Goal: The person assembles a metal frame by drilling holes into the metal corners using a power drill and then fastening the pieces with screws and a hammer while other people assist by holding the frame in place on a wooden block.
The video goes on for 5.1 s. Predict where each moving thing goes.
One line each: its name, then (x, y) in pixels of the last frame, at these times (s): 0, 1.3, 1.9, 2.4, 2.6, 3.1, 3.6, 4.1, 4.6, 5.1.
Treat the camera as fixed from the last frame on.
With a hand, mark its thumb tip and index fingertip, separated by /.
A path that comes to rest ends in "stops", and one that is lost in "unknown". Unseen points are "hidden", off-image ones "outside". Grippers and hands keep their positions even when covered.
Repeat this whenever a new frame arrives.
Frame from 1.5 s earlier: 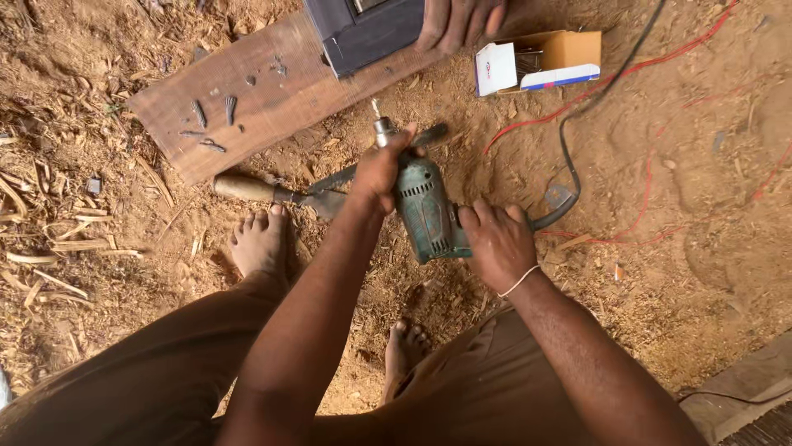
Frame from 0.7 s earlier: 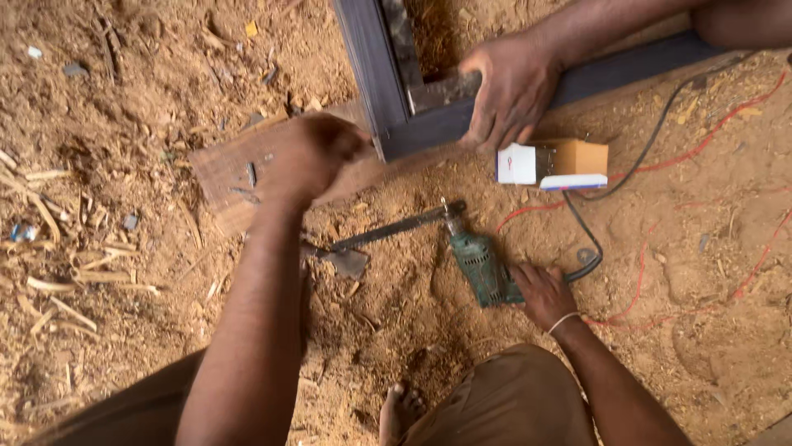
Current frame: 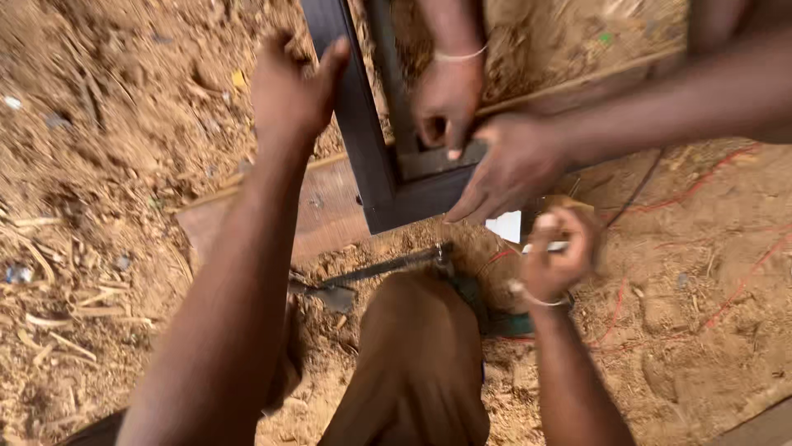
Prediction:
dark gray rectangular frame: (390, 204) (369, 172) (368, 173) stops
metal try square: (413, 164) (390, 147) (391, 148) (395, 152) (397, 159) stops
left hand: (350, 51)/(285, 40) outside outside outside outside outside outside outside stops
right hand: (553, 212)/(560, 206) (441, 119)/(443, 115) (446, 118)/(450, 125) (451, 127)/(436, 119) (451, 132)/(436, 120) (453, 138)/(438, 125) (451, 136)/(434, 122) stops

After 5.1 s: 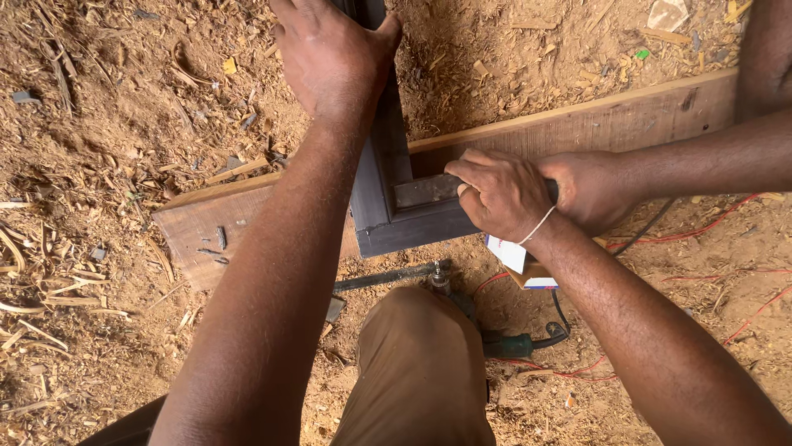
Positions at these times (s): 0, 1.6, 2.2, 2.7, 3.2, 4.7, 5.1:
left hand: (390, 18)/outside (389, 9)/(340, 4) (389, 10)/(326, 10) (387, 12)/outside (386, 8)/(337, 5) (362, 261)/(375, 246) (354, 269)/(387, 233)
right hand: (473, 187)/(453, 167) (454, 179)/(448, 163) stops

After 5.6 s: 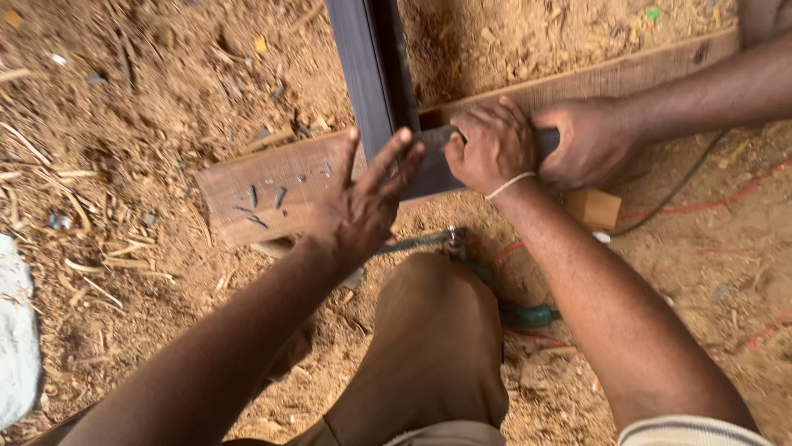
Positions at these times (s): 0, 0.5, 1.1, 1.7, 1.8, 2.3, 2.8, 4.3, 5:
wide chisel with wooden handle: (280, 250) (280, 250) (280, 250) (291, 266) (296, 277) (302, 262) (292, 303) (417, 235) (413, 237)
dark gray rectangular frame: (394, 171) (395, 173) (387, 180) (392, 182) (390, 190) stops
metal try square: (428, 136) (423, 133) (411, 143) stops
left hand: (393, 243)/(393, 189) (328, 238)/(274, 160) (276, 260)/(225, 198) (276, 279)/(272, 261) (284, 288)/(292, 256) (272, 269)/(278, 257) (276, 335)/(282, 300) (373, 245)/(353, 220) (371, 245)/(349, 222)
right hand: (458, 137)/(461, 121) (455, 125)/(463, 113) (449, 132)/(454, 121) (455, 134)/(459, 126) (465, 161)/(470, 142) (377, 331)/(373, 316) (374, 361)/(366, 349) (434, 255)/(408, 222) (439, 266)/(411, 230)

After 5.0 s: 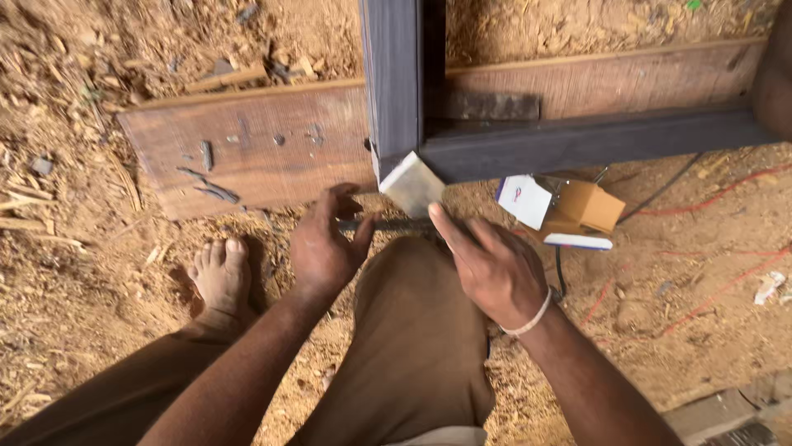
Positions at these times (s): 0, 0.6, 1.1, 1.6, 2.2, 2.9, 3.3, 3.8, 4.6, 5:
wide chisel with wooden handle: (443, 217) (442, 222) (255, 189) (206, 166) (197, 168) stops
dark wooden mallet block: hidden hidden outside outside (675, 349) (562, 314) (579, 314) (594, 309) (639, 336) (569, 278)
dark gray rectangular frame: (398, 155) (398, 155) (398, 155) (398, 155) (426, 155) (431, 161) (429, 165) (425, 159) (416, 139) (416, 139)
left hand: (377, 216)/(354, 187) (370, 213)/(346, 185) (291, 203)/(286, 193) (250, 167)/(197, 137) outside outside outside outside (205, 44)/(169, 2) (246, 238)/(231, 209)
right hand: (461, 248)/(439, 207) (457, 250)/(437, 208) (355, 234)/(352, 219) outside (642, 295)/(724, 283) (570, 298)/(724, 301) (569, 292)/(736, 291) (570, 295)/(743, 295) (594, 324)/(630, 307) (551, 278)/(572, 259)

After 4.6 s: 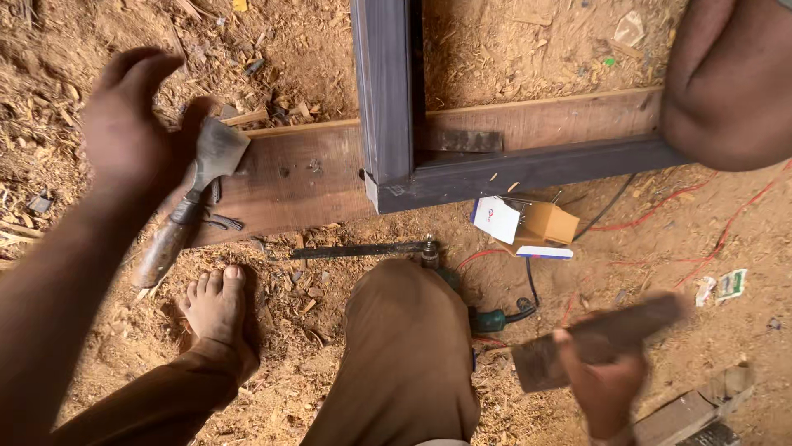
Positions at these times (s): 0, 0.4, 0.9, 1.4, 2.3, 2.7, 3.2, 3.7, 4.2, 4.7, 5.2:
dark wooden mallet block: (598, 342) (533, 302) (498, 322) (498, 322) (498, 322) (498, 322) (498, 322) (498, 322) (535, 349) outside outside
dark gray rectangular frame: (395, 186) (395, 186) (395, 186) (395, 186) (380, 195) (378, 198) (378, 204) (383, 214) (383, 214) (369, 202) (365, 202)
left hand: (209, 102)/(179, 69) (227, 281)/(210, 254) (113, 301)/(81, 276) (150, 232)/(118, 199) (269, 190)/(284, 166) (265, 186)/(286, 156) (292, 170)/(298, 154) (310, 168)/(293, 151) (354, 232)/(321, 154) (359, 220)/(303, 185) (358, 215)/(304, 203)
right hand: (560, 336)/(587, 317) (518, 303)/(533, 284) (283, 32)/(305, 64) unknown

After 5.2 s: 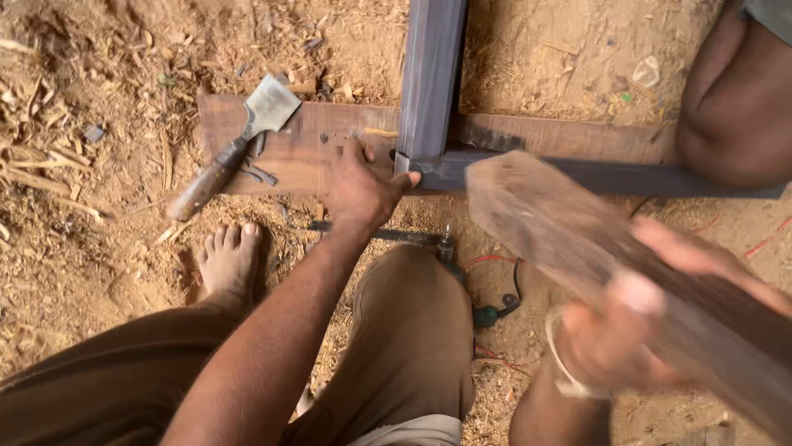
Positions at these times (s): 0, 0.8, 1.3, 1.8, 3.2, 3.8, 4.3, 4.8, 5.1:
green power drill: (473, 300) (473, 300) (473, 300) (473, 300) (440, 277) (430, 306) (430, 310) (426, 308) (423, 307)
dark wooden mallet block: (625, 282) (699, 356) (563, 371) hidden (529, 398) stops
dark gray rectangular frame: (423, 166) (450, 168) stops
long silver screws: hidden hidden hidden hidden (433, 225) (412, 208) (412, 211) (423, 211) (377, 182)
left hand: (417, 176)/(368, 157) (407, 201)/(387, 155) (330, 152)/(285, 139) (350, 384)/(316, 351) (439, 245)/(427, 238) (425, 234)/(428, 235) (421, 237)/(420, 244) (433, 243)/(414, 250) (396, 212)/(402, 219)
right hand: (631, 270)/(733, 266) (618, 329)/(662, 314) (540, 341)/(563, 334) (545, 232)/(541, 219) (421, 299)/(457, 272) (413, 334)/(458, 300) (415, 335)/(460, 301) (412, 336)/(456, 301) (410, 336)/(452, 300)

